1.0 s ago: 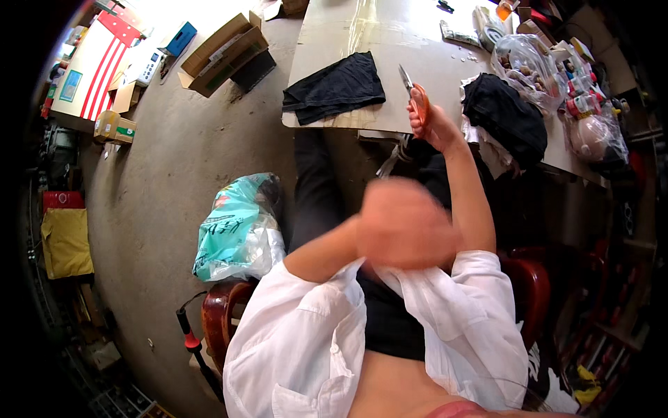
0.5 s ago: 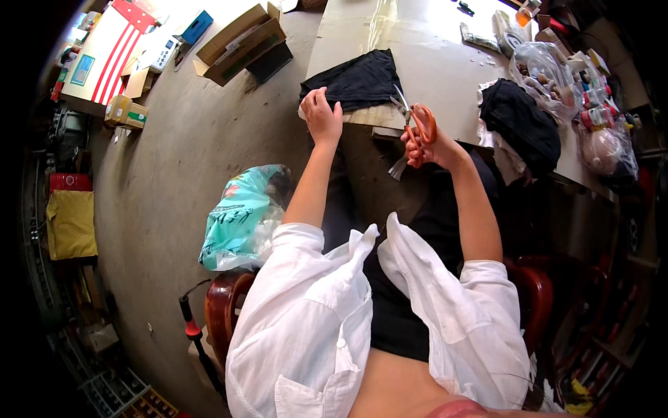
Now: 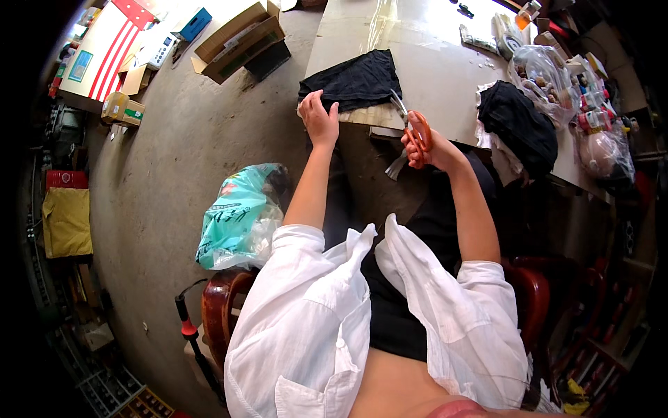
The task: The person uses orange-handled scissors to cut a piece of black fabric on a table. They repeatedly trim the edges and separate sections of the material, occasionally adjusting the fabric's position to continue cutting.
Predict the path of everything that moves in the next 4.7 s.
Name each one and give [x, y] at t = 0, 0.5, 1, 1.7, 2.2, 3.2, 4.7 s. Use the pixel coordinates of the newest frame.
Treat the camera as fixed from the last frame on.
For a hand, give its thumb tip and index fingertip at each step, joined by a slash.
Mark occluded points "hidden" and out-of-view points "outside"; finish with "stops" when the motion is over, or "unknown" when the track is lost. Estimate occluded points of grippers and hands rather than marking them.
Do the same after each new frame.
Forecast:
orange-handled scissors: [411, 123] [425, 122] [425, 121] [415, 120] [414, 124] [416, 127] [454, 90]
black fabric piece: [355, 83] [364, 83] [362, 84] [351, 88] [352, 90] [353, 90] [389, 125]
left hand: [335, 103]/[321, 91] [336, 104]/[315, 89] [318, 101]/[318, 99] [392, 97]/[391, 94] [392, 104]/[391, 103] [396, 105]/[394, 99] [389, 130]/[382, 128]
right hand: [414, 116]/[406, 142] [429, 116]/[423, 135] [437, 108]/[412, 132] [426, 111]/[403, 134] [416, 106]/[409, 134] [425, 109]/[413, 137] [452, 76]/[445, 100]

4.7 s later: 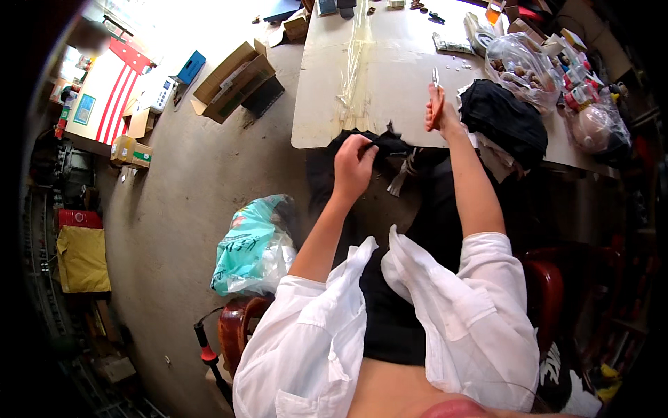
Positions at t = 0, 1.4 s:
orange-handled scissors: [435, 98] [408, 79]
black fabric piece: [374, 142] [520, 73]
left hand: [374, 147]/[368, 146] [529, 41]/[525, 30]
right hand: [430, 85]/[428, 109] [527, 76]/[532, 75]

